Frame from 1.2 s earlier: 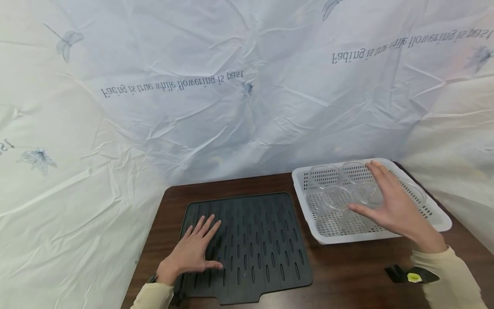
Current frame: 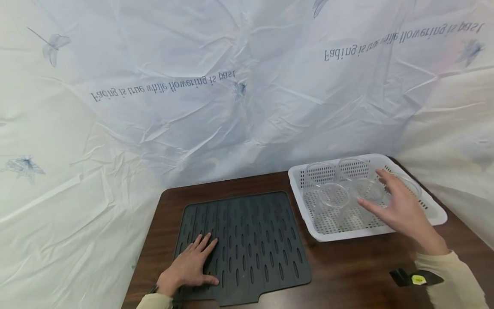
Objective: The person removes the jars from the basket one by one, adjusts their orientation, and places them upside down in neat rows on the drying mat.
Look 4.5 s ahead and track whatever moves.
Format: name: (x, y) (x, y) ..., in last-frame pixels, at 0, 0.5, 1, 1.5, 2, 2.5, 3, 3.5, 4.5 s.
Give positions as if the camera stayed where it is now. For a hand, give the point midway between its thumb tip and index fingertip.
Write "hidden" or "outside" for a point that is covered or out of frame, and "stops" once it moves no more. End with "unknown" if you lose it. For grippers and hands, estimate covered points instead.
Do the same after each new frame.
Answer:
clear plastic jar: (360, 202) (360, 202) (360, 203) (357, 204) (357, 204) (356, 204) (361, 200) (367, 194) (367, 183)
right hand: (373, 186) (375, 189) (367, 192) (365, 194) (364, 196) (359, 204) (365, 203) (368, 195) (367, 182)

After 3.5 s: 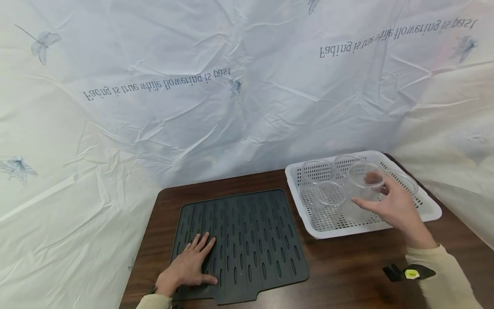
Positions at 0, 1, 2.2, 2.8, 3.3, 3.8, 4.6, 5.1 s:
clear plastic jar: (363, 191) (363, 179) (349, 172) (344, 170) (338, 168) (331, 170) (304, 176) (290, 184)
right hand: (364, 191) (363, 178) (345, 169) (338, 166) (331, 165) (321, 166) (297, 177) (281, 186)

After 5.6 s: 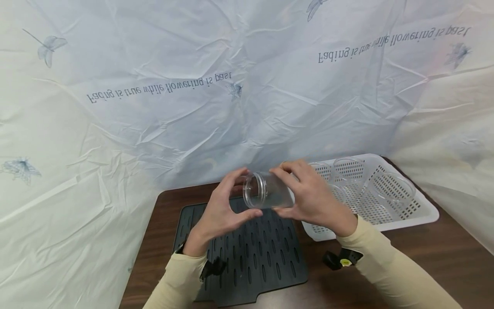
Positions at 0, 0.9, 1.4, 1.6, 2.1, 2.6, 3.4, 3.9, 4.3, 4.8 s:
clear plastic jar: (284, 190) (280, 194) (279, 194) (278, 194) (276, 193) (272, 190) (274, 187) stops
left hand: (257, 190) (259, 195) (258, 196) (255, 196) (252, 196) (246, 195) (243, 191) stops
right hand: (274, 193) (270, 198) (270, 199) (274, 197) (289, 188) (304, 177) (313, 174) (310, 175) stops

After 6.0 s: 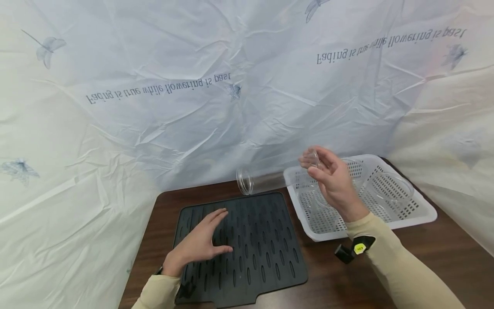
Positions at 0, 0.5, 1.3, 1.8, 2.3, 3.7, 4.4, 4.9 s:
clear plastic jar: (279, 173) (277, 172) (279, 173) (274, 173) (270, 178) (266, 187) stops
left hand: (231, 232) (229, 245) (224, 256) stops
right hand: (311, 158) (306, 157) (295, 157) (284, 158) (275, 163) (262, 171) stops

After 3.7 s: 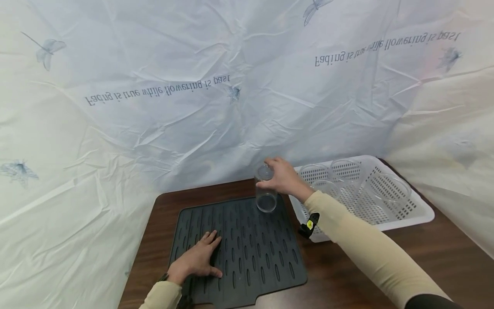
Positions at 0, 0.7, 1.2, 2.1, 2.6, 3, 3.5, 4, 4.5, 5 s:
right hand: (261, 172) (261, 173) (260, 173) (259, 171) (260, 166) (263, 163) (283, 159) (307, 163) (322, 176) (328, 182)

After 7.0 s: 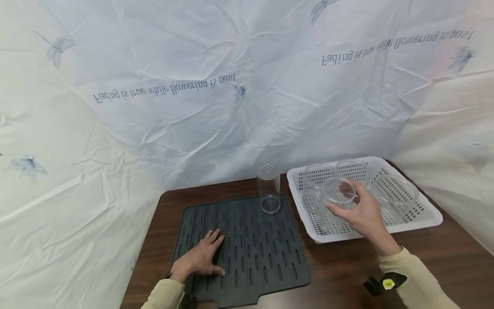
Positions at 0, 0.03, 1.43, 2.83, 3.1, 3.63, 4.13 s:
clear plastic jar: (336, 203) (336, 203) (339, 196) (325, 192) (321, 192) (302, 199) (295, 204)
right hand: (339, 195) (339, 195) (334, 187) (313, 190) (307, 191) (289, 201) (283, 208)

